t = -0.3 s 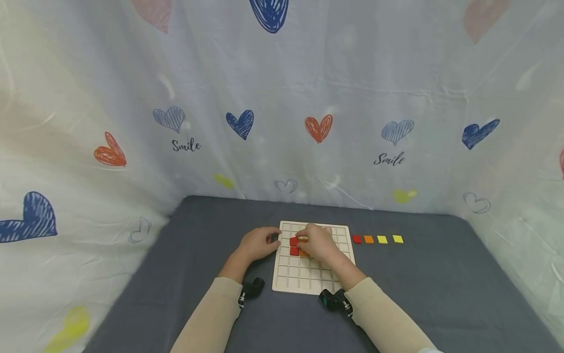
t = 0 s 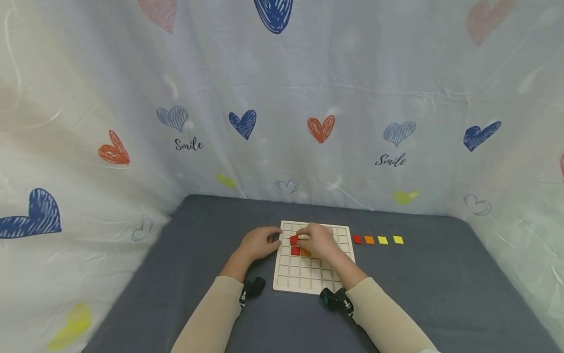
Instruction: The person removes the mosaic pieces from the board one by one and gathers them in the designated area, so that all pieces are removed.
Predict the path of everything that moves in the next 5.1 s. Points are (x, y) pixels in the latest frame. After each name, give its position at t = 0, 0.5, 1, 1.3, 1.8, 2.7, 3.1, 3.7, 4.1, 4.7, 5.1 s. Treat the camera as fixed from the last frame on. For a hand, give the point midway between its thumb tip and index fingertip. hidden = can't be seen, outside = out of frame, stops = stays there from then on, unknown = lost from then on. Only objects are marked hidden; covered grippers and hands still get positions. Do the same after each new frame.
red square tile: (294, 240) (297, 232) (309, 223) (319, 219) (345, 216) (365, 235) (363, 243) (359, 249) stops
right hand: (294, 240) (298, 232) (311, 224) (321, 220) (347, 217) (367, 234) (364, 242) (361, 250) (363, 244) (351, 230) (338, 226)

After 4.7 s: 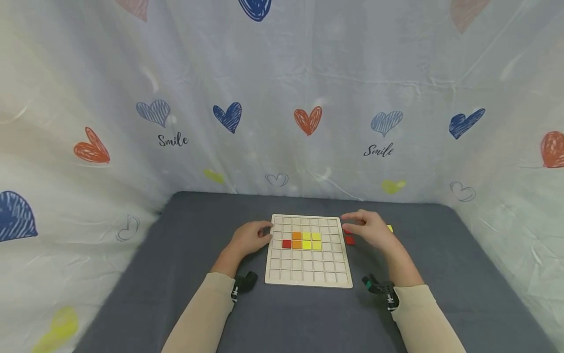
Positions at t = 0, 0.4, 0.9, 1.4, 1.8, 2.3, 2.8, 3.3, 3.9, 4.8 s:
orange square tile: (297, 235) (297, 235) (297, 235) (297, 235) (297, 235) (296, 236) (296, 235) (295, 226) (305, 214) (351, 200)
right hand: (341, 222) (328, 219) (309, 221) (297, 230) (297, 235) (297, 235) (296, 234) (296, 227) (307, 216) (352, 201)

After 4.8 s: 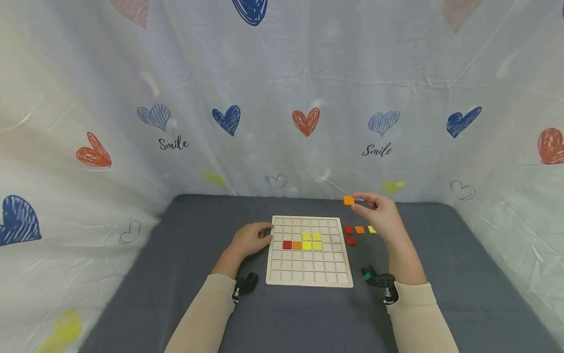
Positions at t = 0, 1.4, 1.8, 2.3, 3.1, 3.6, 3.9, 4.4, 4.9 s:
orange square tile: (349, 200) (367, 222) (362, 235) (362, 240) stops
right hand: (351, 201) (368, 222) (364, 236) (365, 242) (363, 217) (352, 210) (336, 213) (313, 224) (306, 236)

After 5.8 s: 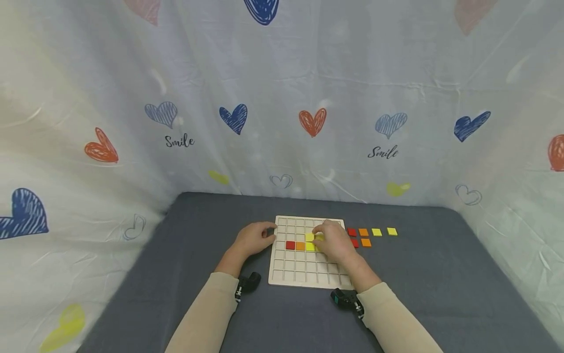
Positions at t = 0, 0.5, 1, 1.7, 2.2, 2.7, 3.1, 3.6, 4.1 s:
yellow square tile: (309, 237) (312, 228) (321, 220) (346, 210) (365, 209) (382, 219) (383, 233) (380, 243) (381, 244)
right hand: (310, 238) (313, 229) (323, 221) (349, 211) (368, 210) (384, 220) (385, 235) (383, 245) (383, 239)

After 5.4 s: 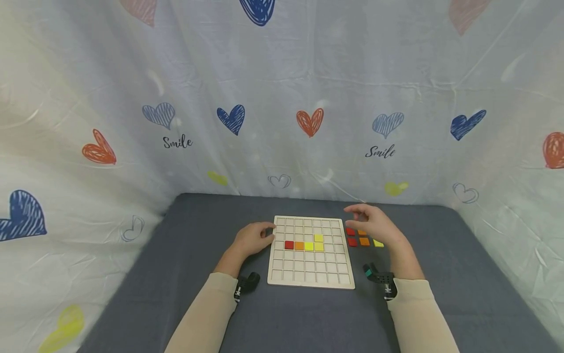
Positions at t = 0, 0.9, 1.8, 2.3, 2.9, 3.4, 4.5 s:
yellow square tile: (319, 238) (319, 238) (316, 236) (321, 221) (344, 206) (367, 203) (396, 224)
right hand: (343, 218) (319, 239) (317, 235) (323, 222) (346, 208) (369, 204) (400, 225)

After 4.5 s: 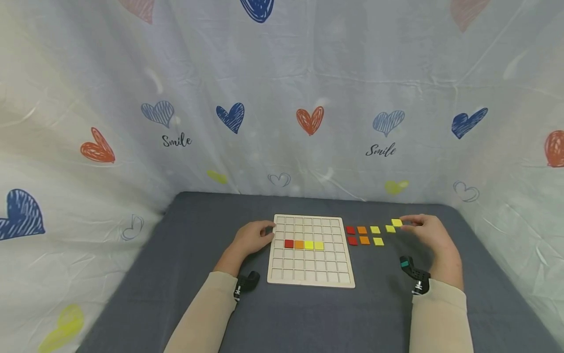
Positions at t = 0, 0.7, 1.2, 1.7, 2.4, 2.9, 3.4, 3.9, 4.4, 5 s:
yellow square tile: (397, 223) (395, 239) stops
right hand: (400, 223) (399, 239) (399, 236) (386, 220) (349, 215) (321, 221) (301, 231) (289, 246) (289, 246) (288, 241)

